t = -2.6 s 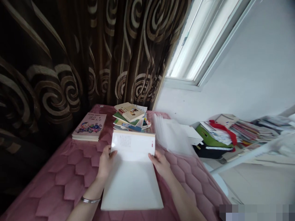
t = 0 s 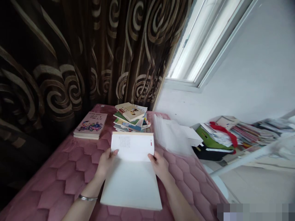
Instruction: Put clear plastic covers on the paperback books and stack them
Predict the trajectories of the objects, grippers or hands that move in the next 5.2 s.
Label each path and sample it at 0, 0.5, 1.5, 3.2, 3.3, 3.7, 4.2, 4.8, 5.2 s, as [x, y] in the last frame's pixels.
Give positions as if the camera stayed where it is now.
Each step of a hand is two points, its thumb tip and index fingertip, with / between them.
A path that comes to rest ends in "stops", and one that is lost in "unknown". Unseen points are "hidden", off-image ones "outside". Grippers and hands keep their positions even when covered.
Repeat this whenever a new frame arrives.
beige illustrated paperback in clear cover: [132, 166] [132, 166] [132, 166] [133, 182] [133, 182] [132, 184] [132, 185] [132, 182] [133, 182]
left hand: [118, 150]/[117, 153] [118, 150]/[117, 153] [117, 150]/[117, 153] [117, 159]/[115, 161] [117, 159]/[114, 161] [113, 163]/[114, 151] [127, 159]/[129, 150] [126, 160]/[128, 149] [126, 159]/[125, 148]

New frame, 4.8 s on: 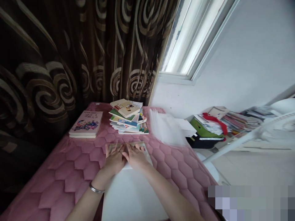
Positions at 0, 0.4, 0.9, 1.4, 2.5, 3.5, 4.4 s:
left hand: [124, 156]/[126, 145] [124, 155]/[122, 145] [119, 154]/[112, 146] [129, 168]/[118, 162] [124, 170]/[125, 165] [152, 170]/[146, 158] [152, 170]/[146, 158]
right hand: [123, 152]/[127, 143] [135, 148]/[140, 142] [136, 148]/[141, 142] [128, 149]/[134, 143] [105, 149]/[114, 145] [145, 154]/[148, 156] [144, 148]/[148, 151]

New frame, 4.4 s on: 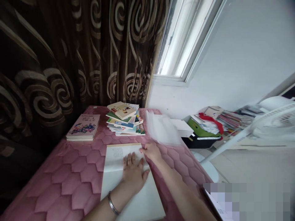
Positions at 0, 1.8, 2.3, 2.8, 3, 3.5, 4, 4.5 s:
beige illustrated paperback in clear cover: [127, 175] [131, 162] [131, 160] [117, 163] stops
left hand: [148, 170]/[142, 159] [102, 166]/[111, 167] [101, 159]/[108, 160] [103, 158]/[107, 157] [99, 155]/[104, 158] [102, 157]/[105, 152] [101, 162]/[103, 156] [101, 161]/[103, 157]
right hand: [141, 149]/[144, 152] [147, 154]/[148, 154] [150, 154]/[150, 156] [132, 152]/[124, 148] [114, 174]/[112, 162] [112, 179]/[112, 163] [104, 150]/[104, 143] [104, 171]/[104, 157]

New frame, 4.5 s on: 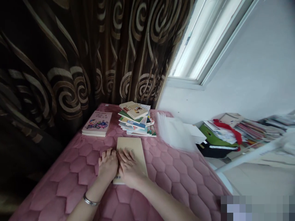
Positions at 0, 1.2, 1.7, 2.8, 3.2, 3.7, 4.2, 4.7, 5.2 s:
beige illustrated paperback in clear cover: [130, 160] [130, 160] [130, 160] [131, 157] [140, 157] [141, 161] [136, 160] stops
left hand: [114, 157]/[115, 153] [114, 156]/[115, 152] [114, 157]/[116, 152] [121, 152]/[122, 150] [135, 162]/[140, 153] [141, 189]/[147, 163] [130, 166]/[132, 152] [126, 157]/[126, 148] [131, 169]/[134, 156]
right hand: [118, 167]/[117, 153] [121, 147]/[127, 139] [117, 151]/[115, 144] [137, 158]/[134, 150] [145, 151]/[137, 149] [145, 154]/[142, 157] [143, 155]/[144, 155] [144, 156]/[147, 154] [134, 164]/[133, 152]

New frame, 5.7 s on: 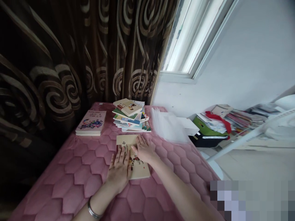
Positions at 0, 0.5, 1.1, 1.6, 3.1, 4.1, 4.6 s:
left hand: [129, 166]/[129, 151] [128, 166]/[128, 152] [119, 155]/[121, 146] [123, 158]/[121, 147] [123, 172]/[128, 165] [121, 174]/[126, 160] [120, 173]/[126, 157]
right hand: [132, 146]/[136, 139] [124, 143]/[125, 138] [143, 155]/[140, 147] [144, 155]/[140, 147] [141, 170]/[141, 166] [144, 172]/[141, 158] [145, 171]/[142, 152]

